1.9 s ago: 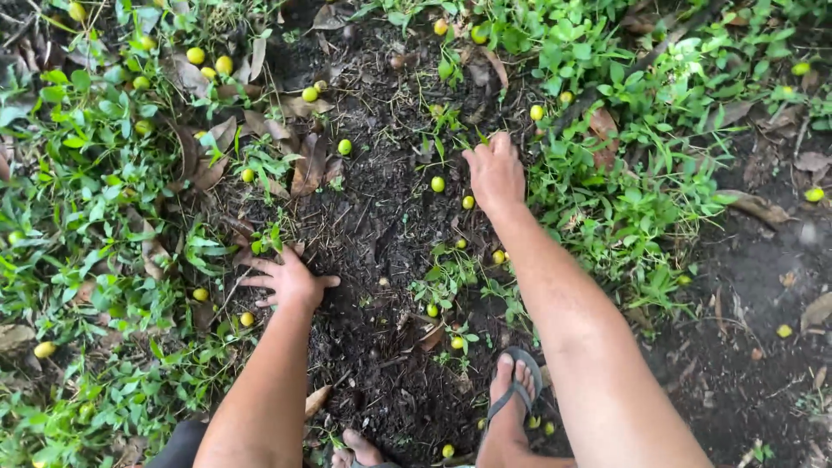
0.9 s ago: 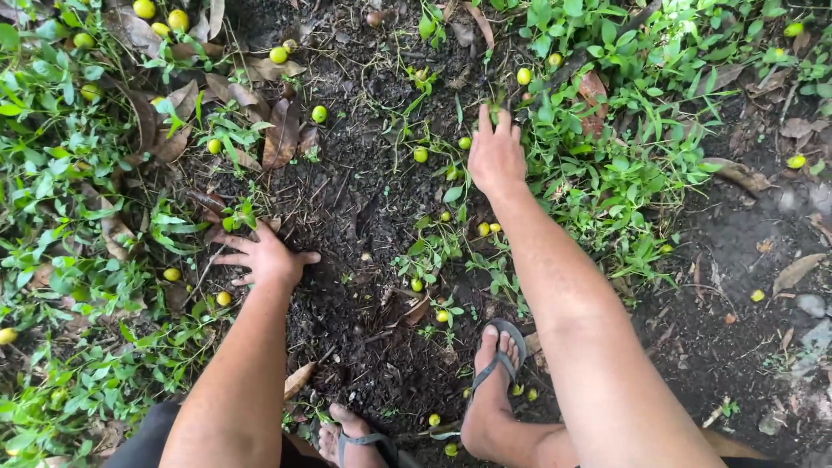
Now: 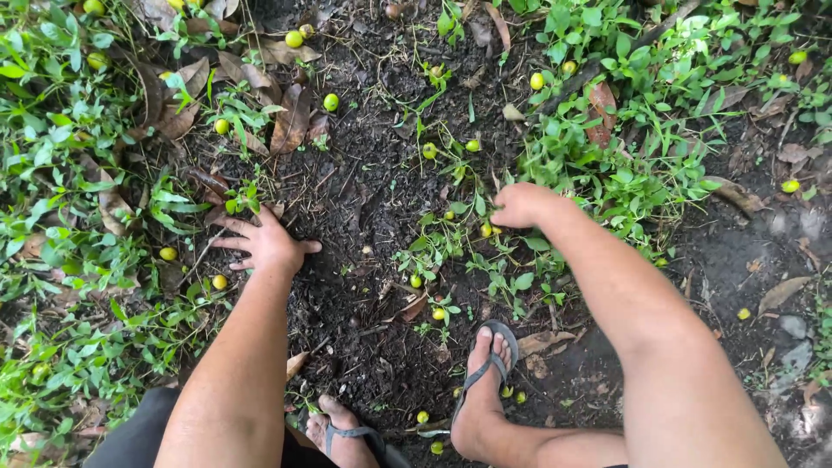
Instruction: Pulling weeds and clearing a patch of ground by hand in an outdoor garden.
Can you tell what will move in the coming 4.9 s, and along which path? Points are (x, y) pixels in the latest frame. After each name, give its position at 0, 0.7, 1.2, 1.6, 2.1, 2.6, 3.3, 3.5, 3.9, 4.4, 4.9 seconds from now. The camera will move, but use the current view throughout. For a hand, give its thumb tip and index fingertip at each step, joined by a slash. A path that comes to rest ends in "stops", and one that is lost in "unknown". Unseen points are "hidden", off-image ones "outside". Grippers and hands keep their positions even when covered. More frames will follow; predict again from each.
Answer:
long dark stick: (616, 55) (609, 55) (684, 57) (744, 84) (744, 84) hidden hidden hidden hidden hidden hidden
reddish-brown dry leaf: (601, 114) (601, 114) (601, 114) (601, 114) (601, 114) (601, 114) (683, 129) (661, 130) (615, 131) stops
leafy green weed clump: (572, 140) (572, 140) (572, 140) (572, 140) (568, 97) (586, 96) (742, 187) (692, 62) (659, 162) (659, 162) hidden
long-stemmed weed bunch: hidden hidden hidden hidden hidden hidden (622, 89) (622, 89) (572, 101) (568, 120) (690, 151)
left hand: (316, 243)/(249, 201) (313, 243)/(250, 203) (315, 246)/(262, 210) (312, 247)/(258, 207) (314, 242)/(252, 205) (314, 243)/(249, 203) (317, 247)/(265, 213) (316, 246)/(262, 212) (314, 248)/(259, 208) (312, 246)/(251, 204) (312, 245)/(249, 202)
right hand: (496, 221)/(505, 217) (535, 106)/(559, 119) (649, 94)/(663, 93) (575, 72)/(564, 65) (528, 111)/(552, 116) (558, 122)/(551, 146) (741, 184)/(808, 200) (665, 84)/(686, 97) (506, 142)/(519, 98) (489, 180)/(499, 190) (595, 176)/(636, 186)

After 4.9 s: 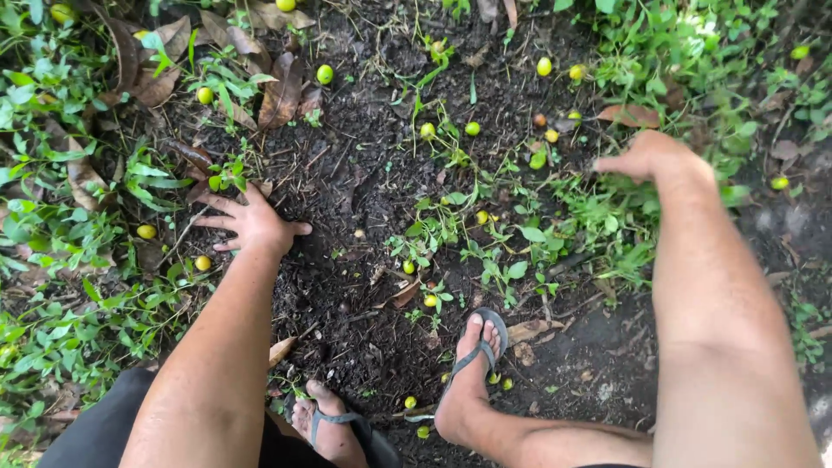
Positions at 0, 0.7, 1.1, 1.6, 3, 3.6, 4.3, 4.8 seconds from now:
thin weed sprigs: (438, 221) (438, 221) (438, 221) (432, 239) (238, 172) (195, 314) (192, 356) (136, 435)
long-stemmed weed bunch: (695, 143) (644, 163) (644, 163) (644, 163) hidden hidden hidden hidden
left hand: (303, 227)/(236, 180) (306, 225)/(231, 176) (307, 226)/(236, 179) (306, 227)/(233, 176) (269, 160)/(272, 163) (153, 332)/(150, 327) (181, 394)/(190, 383) outside
right hand: (597, 166)/(637, 178) (514, 116)/(526, 115) (496, 173)/(511, 163) (449, 226)/(442, 223) (257, 111)/(274, 108) (250, 232)/(262, 185) (256, 228)/(269, 175) (260, 232)/(269, 180)

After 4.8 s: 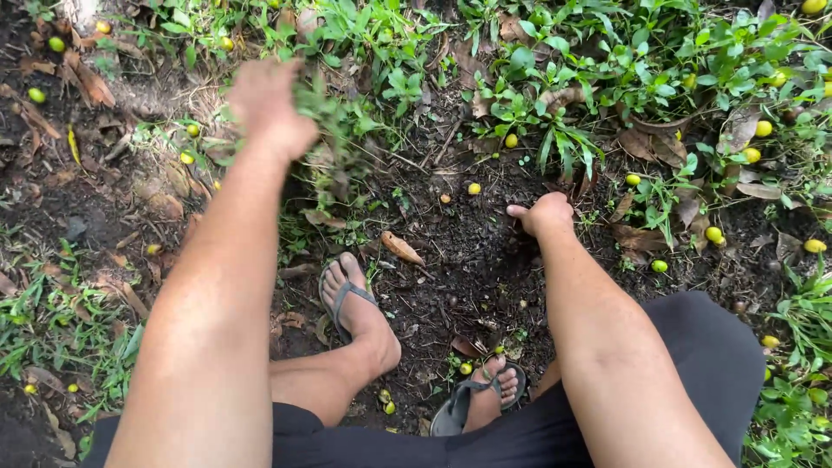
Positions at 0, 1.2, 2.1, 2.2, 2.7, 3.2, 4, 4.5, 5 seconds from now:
thin weed sprigs: (325, 143) (137, 274) (137, 274) (137, 274) (137, 274) hidden hidden hidden hidden
narrow-leaved weed clump: (390, 58) (390, 58) (389, 53) (393, 55) (387, 54) (361, 35) outside outside (298, 3)
left hand: (286, 128)/(295, 70) (336, 164)/(328, 169) (416, 112)/(399, 105) (412, 109)/(400, 105) (405, 113)/(402, 118) (326, 91)/(305, 92) (374, 30)/(368, 0) (386, 35)/(366, 48) (330, 34)/(316, 57)

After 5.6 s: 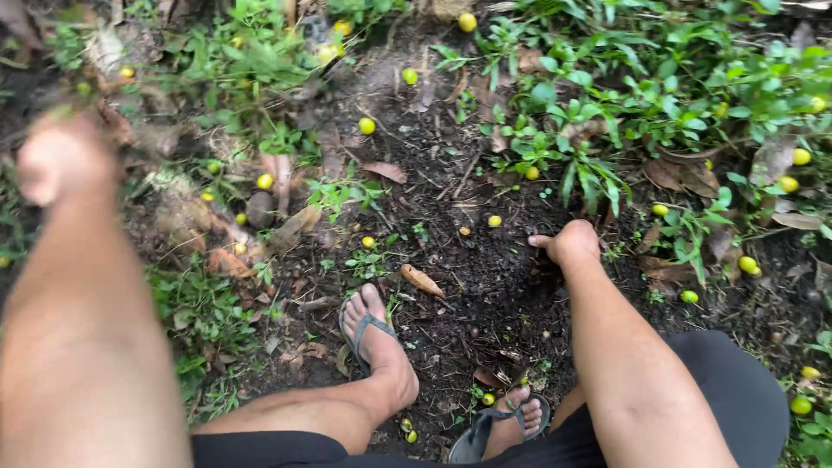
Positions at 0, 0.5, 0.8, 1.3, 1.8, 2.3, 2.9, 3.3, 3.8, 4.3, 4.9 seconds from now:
narrow-leaved weed clump: (91, 117) (146, 196) (146, 196) (146, 196) (146, 196) hidden hidden hidden hidden hidden hidden
broad-leaved weed clump: (566, 153) (566, 153) (559, 154) (526, 104) (498, 103) (427, 114) (279, 100) (279, 100) (279, 100) hidden hidden
small green weed tuft: hidden hidden hidden hidden hidden hidden (481, 98) (481, 98) (490, 75) (283, 95) hidden
left hand: (59, 181)/(60, 167) (398, 168)/(385, 167) (555, 212)/(564, 201) (549, 145)/(565, 126) (540, 148)/(535, 149) (425, 151)/(419, 130) (505, 162)/(501, 138) (504, 153)/(497, 150) (499, 112)/(488, 100) (301, 107)/(299, 97) (172, 240)/(141, 235)
right hand: (533, 243)/(572, 245) (526, 240)/(568, 236) (527, 238)/(567, 235) (528, 238)/(571, 233) (528, 236)/(569, 233) (528, 241)/(569, 236) (527, 240)/(567, 234) (526, 240)/(565, 237) (528, 239)/(564, 242) (526, 243)/(561, 240) (520, 241)/(554, 236)

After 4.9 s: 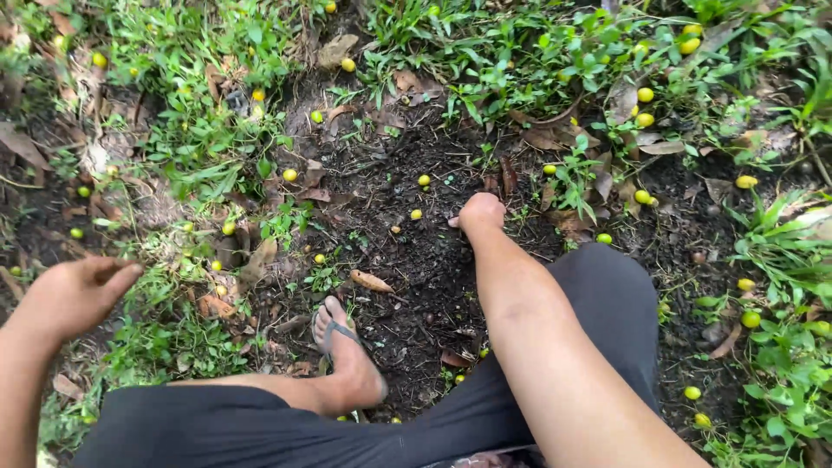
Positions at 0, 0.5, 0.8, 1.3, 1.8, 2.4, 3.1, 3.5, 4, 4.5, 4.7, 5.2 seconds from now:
small leafy weed plant: (575, 179) (575, 179) (575, 179) (575, 179) (582, 161) (644, 217) hidden hidden hidden hidden hidden hidden
left hand: (138, 274)/(119, 278) (284, 169)/(284, 165) (323, 133)/(325, 128) (361, 155)/(342, 130) (358, 149)/(340, 126) (363, 154)/(343, 131) (367, 155)/(351, 134) (370, 156)/(351, 134) (306, 100)/(297, 106) (344, 99)/(351, 96) (381, 84)/(385, 83) (421, 53)/(426, 52)
right hand: (452, 224)/(483, 214) (448, 222)/(480, 207) (448, 214)/(482, 203) (451, 205)/(487, 199) (528, 166)/(539, 163) (580, 212)/(595, 221) (802, 252)/outside (509, 120)/(517, 120) (557, 110)/(575, 110) (555, 117)/(564, 119) (558, 123)/(569, 124) (512, 54)/(549, 47)

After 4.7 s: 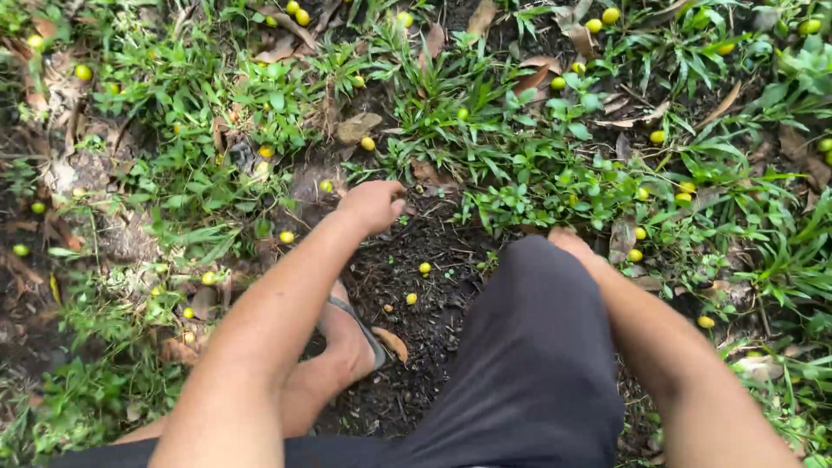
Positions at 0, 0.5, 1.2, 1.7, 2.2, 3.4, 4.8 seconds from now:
grassy weed clump: (429, 130) (429, 130) (450, 99) (437, 106) (400, 135) hidden hidden
grass clump with roots: hidden hidden (456, 60) (456, 60) (456, 60) (440, 83) (376, 82)
left hand: (398, 203)/(400, 196) (439, 173)/(442, 168) (461, 125)/(465, 111) (446, 132)/(444, 133) (386, 124)/(376, 125) (438, 130)/(444, 105) (354, 129)/(339, 125)
right hand: (546, 245)/(555, 246) (520, 187)/(553, 184) (502, 206)/(539, 186) stops

